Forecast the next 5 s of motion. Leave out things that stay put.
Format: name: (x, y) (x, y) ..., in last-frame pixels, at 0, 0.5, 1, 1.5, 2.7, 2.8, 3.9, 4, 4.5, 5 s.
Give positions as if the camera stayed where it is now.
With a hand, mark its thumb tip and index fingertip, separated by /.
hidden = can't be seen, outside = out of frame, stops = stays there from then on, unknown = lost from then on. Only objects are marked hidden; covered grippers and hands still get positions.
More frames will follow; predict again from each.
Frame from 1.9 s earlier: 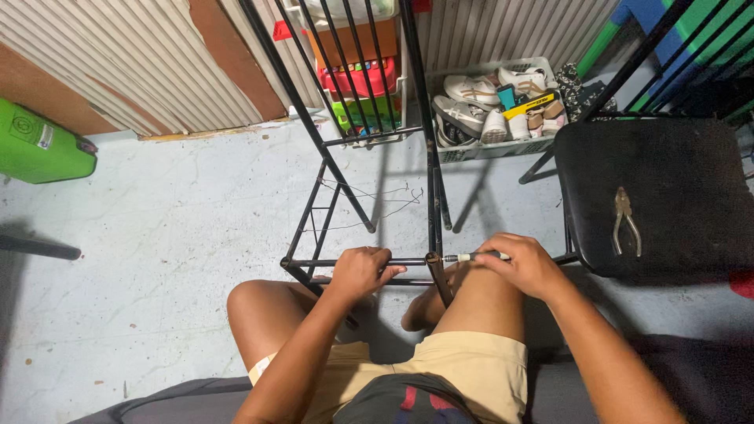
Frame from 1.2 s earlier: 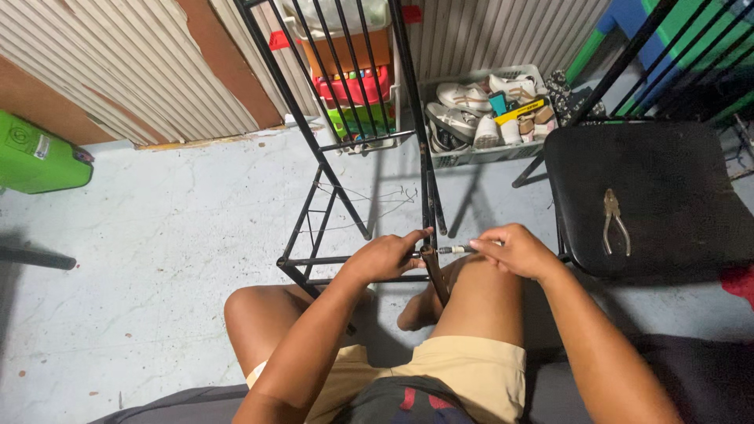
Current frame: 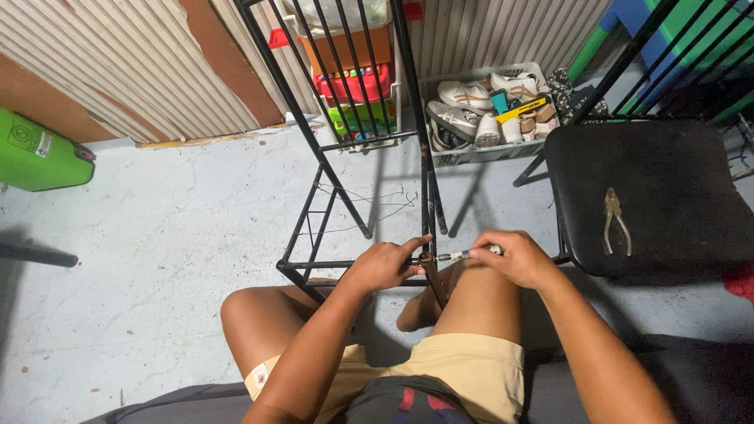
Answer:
right hand: (471, 254)/(474, 254) (474, 256)/(474, 250) (476, 252)/(486, 269) (479, 253)/(479, 264) (479, 259)/(472, 257) stops

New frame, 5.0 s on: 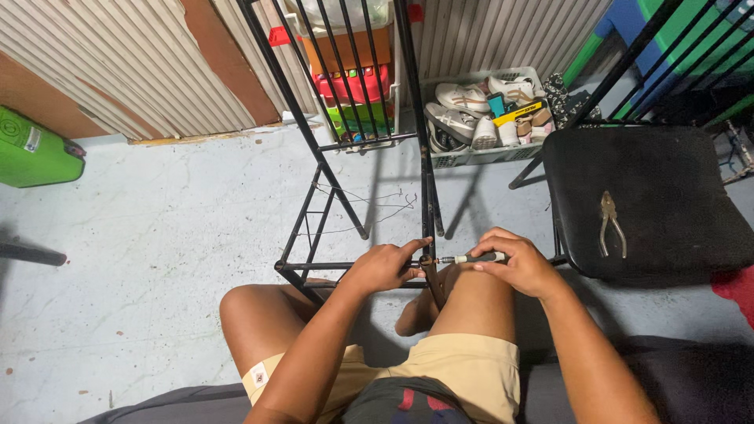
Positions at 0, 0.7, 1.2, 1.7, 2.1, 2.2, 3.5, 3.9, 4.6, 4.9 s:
black and white screwdriver: (471, 258) (471, 259) (471, 259) (472, 258) (472, 257) (473, 257) (471, 256) (470, 259) (475, 255) (488, 245)
right hand: (478, 267)/(474, 256) (476, 258)/(473, 249) (475, 255)/(469, 253) (473, 264)/(469, 241) (475, 266)/(471, 254) (473, 267)/(470, 240) (477, 267)/(477, 256) (475, 257)/(479, 262) (486, 260)/(481, 247) (483, 255)/(489, 243)

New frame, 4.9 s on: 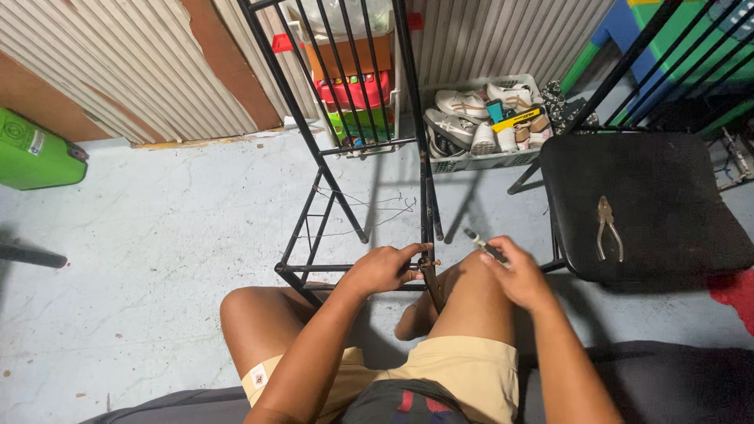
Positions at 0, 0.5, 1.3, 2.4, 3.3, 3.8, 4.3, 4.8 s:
black metal chair frame: (364, 147) (365, 148) (373, 139) (369, 148) (358, 157) (358, 156) (353, 155) (348, 154)
black and white screwdriver: (487, 247) (464, 251) (621, 224) (478, 284) (449, 284) (446, 282) (438, 281) (436, 277)
left hand: (421, 278)/(430, 243) (423, 279)/(429, 244) (419, 274)/(428, 239) (421, 275)/(428, 240) (395, 277)/(400, 240) (396, 280)/(404, 244) (387, 276)/(395, 239) (382, 274)/(388, 238)
right hand: (482, 257)/(488, 246) (441, 264)/(441, 262) (588, 231)/(599, 232) (482, 288)/(476, 280) (451, 287)/(446, 279) (447, 279)/(446, 277) (441, 286)/(440, 277) (436, 276)/(437, 272)

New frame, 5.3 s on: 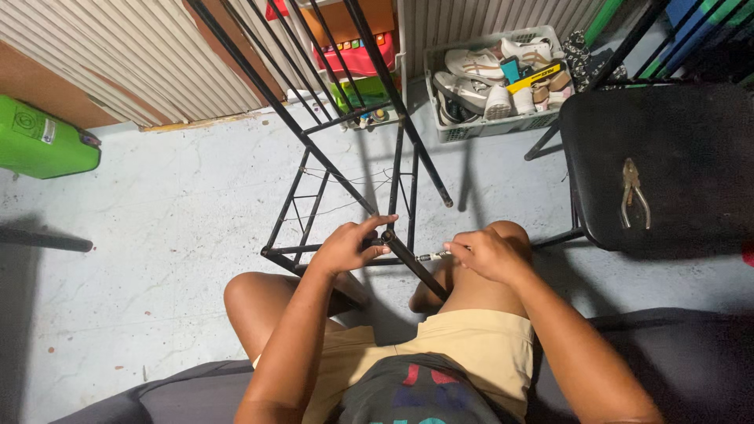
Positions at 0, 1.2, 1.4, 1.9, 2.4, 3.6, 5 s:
right hand: (446, 245)/(455, 252) (447, 245)/(455, 253) (446, 256)/(448, 250) (446, 252)/(450, 253) (448, 250)/(457, 253) (449, 255)/(450, 241) (450, 265)/(450, 255)

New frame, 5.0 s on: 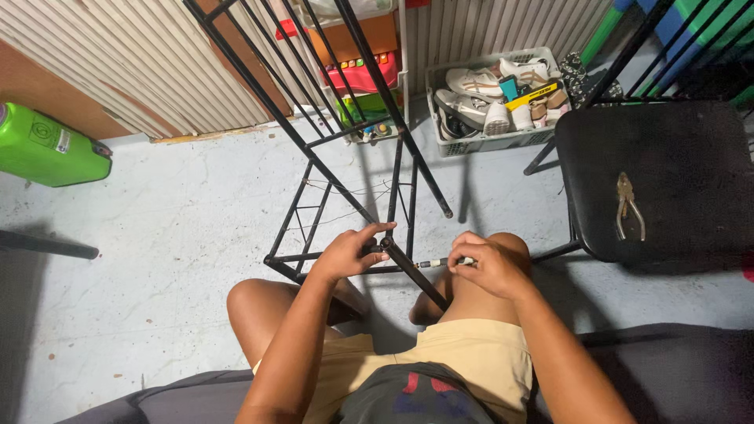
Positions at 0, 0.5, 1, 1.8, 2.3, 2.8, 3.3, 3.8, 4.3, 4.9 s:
right hand: (450, 272)/(451, 263) (451, 271)/(452, 262) (449, 270)/(447, 261) (451, 257)/(453, 260) (449, 257)/(451, 260) (448, 255)/(448, 254) (446, 259)/(451, 251) (446, 266)/(446, 254) stops

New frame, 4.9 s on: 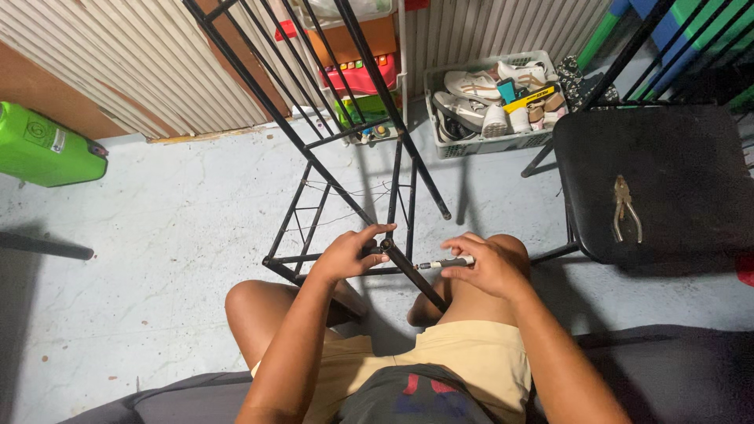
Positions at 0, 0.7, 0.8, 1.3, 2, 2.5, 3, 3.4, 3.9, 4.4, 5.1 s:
black and white screwdriver: (447, 263) (448, 264) (448, 264) (448, 265) (448, 263) (449, 263) (448, 263) (448, 264) (449, 264) (472, 251) (442, 251)
right hand: (445, 268)/(444, 253) (448, 261)/(452, 266) (447, 265)/(446, 261) (449, 265)/(453, 262) (449, 272)/(450, 256) (450, 272)/(450, 257) (448, 271)/(451, 260) (451, 274)/(449, 262) (451, 274)/(451, 262) (467, 263)/(468, 251) (427, 260)/(429, 257)

